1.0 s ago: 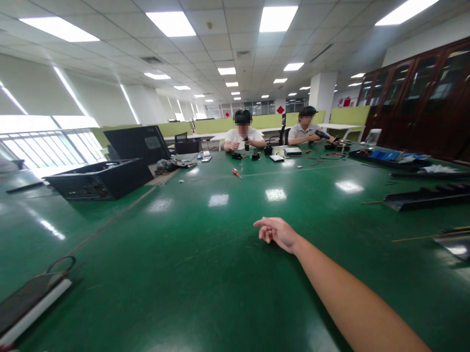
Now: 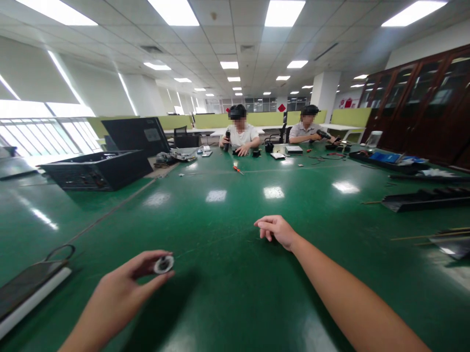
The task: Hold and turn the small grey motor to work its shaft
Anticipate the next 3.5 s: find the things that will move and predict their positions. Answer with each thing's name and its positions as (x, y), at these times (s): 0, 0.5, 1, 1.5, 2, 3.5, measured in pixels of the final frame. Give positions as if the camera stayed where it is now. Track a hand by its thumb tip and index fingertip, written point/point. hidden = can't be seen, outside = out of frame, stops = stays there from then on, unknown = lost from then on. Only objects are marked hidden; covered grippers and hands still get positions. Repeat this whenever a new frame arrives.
small grey motor with dark shaft: (164, 263) (243, 237) (242, 238) (241, 236) stops
left hand: (187, 265)/(183, 251) (244, 244)/(247, 231) (244, 243)/(246, 233) (245, 242)/(245, 232) (244, 241)/(245, 232) (243, 239)/(242, 228)
right hand: (258, 225)/(255, 227) (255, 243)/(250, 225) (252, 244)/(248, 236) (249, 239)/(246, 233) (249, 239)/(248, 237) (253, 236)/(251, 233)

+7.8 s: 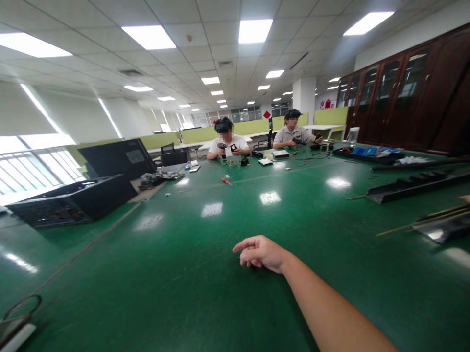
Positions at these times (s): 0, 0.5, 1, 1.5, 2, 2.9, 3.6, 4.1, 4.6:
small grey motor with dark shaft: hidden hidden (163, 286) (235, 252) (236, 253) (235, 253) stops
right hand: (240, 259)/(234, 252) (241, 259)/(234, 252) (238, 262)/(234, 251) (248, 255)/(241, 239) (246, 258)/(241, 251) (243, 253)/(241, 252) stops

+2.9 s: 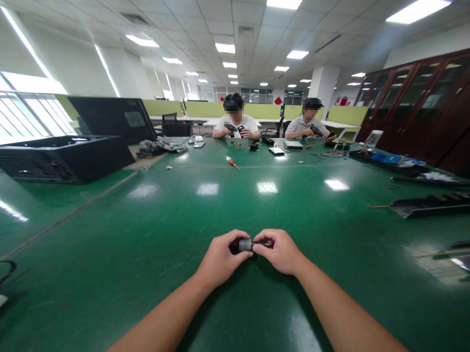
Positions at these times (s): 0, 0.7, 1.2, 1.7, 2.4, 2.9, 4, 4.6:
small grey motor with dark shaft: (246, 245) (246, 244) (245, 243) (244, 242) (243, 240) (241, 238) (239, 236) (238, 236)
left hand: (250, 253)/(251, 241) (249, 251)/(250, 241) (248, 250)/(250, 240) (248, 249)/(249, 237) (247, 248)/(246, 235) (246, 246)/(245, 233) (245, 244)/(243, 232) (244, 243)/(241, 231)
right hand: (255, 247)/(252, 246) (256, 247)/(254, 245) (257, 246)/(255, 245) (257, 245)/(255, 243) (258, 244)/(255, 241) (258, 242)/(255, 239) (260, 238)/(258, 235) (261, 238)/(259, 235)

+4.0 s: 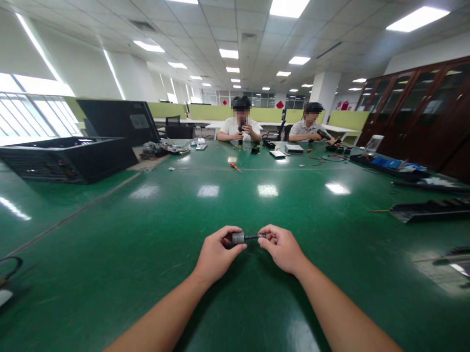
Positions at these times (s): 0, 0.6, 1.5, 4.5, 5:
small grey motor with dark shaft: (239, 238) (239, 237) (192, 215) hidden hidden
left hand: (245, 245)/(243, 233) (244, 244)/(241, 232) (201, 225)/(194, 215) unknown
right hand: (260, 240)/(258, 237) (261, 239)/(259, 237) (275, 215)/(272, 231) (244, 286)/(237, 270) (244, 287)/(236, 271)

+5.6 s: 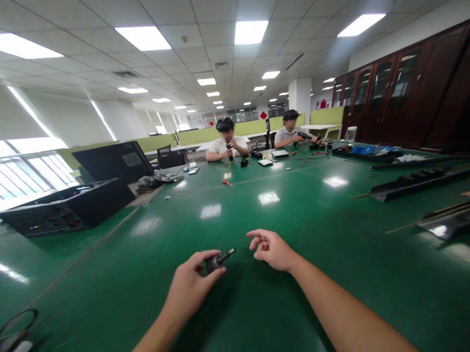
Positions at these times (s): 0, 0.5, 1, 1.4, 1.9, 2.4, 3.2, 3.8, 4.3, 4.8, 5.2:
small grey motor with dark shaft: (216, 261) (234, 258) (236, 262) (237, 262) (238, 263) (238, 264) (236, 263) (235, 261) stops
left hand: (221, 269)/(217, 256) (235, 263)/(236, 249) (238, 266)/(239, 258) (240, 267)/(240, 258) (240, 269)/(240, 260) (240, 269)/(240, 260) (239, 267)/(239, 259) (238, 265)/(238, 257) stops
right hand: (256, 258)/(245, 239) (254, 264)/(243, 251) (248, 268)/(242, 259) (247, 265)/(243, 262) (247, 265)/(244, 264) (248, 265)/(244, 263) (248, 263)/(245, 263) (247, 261)/(245, 261) stops

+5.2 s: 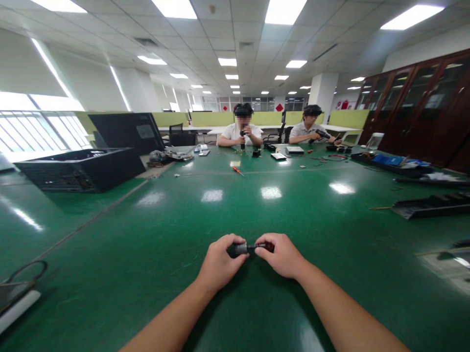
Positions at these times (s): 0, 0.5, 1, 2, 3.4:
left hand: (244, 254)/(245, 245) (244, 254)/(245, 244) (243, 253)/(244, 245) (244, 252)/(243, 244) (239, 249)/(239, 238)

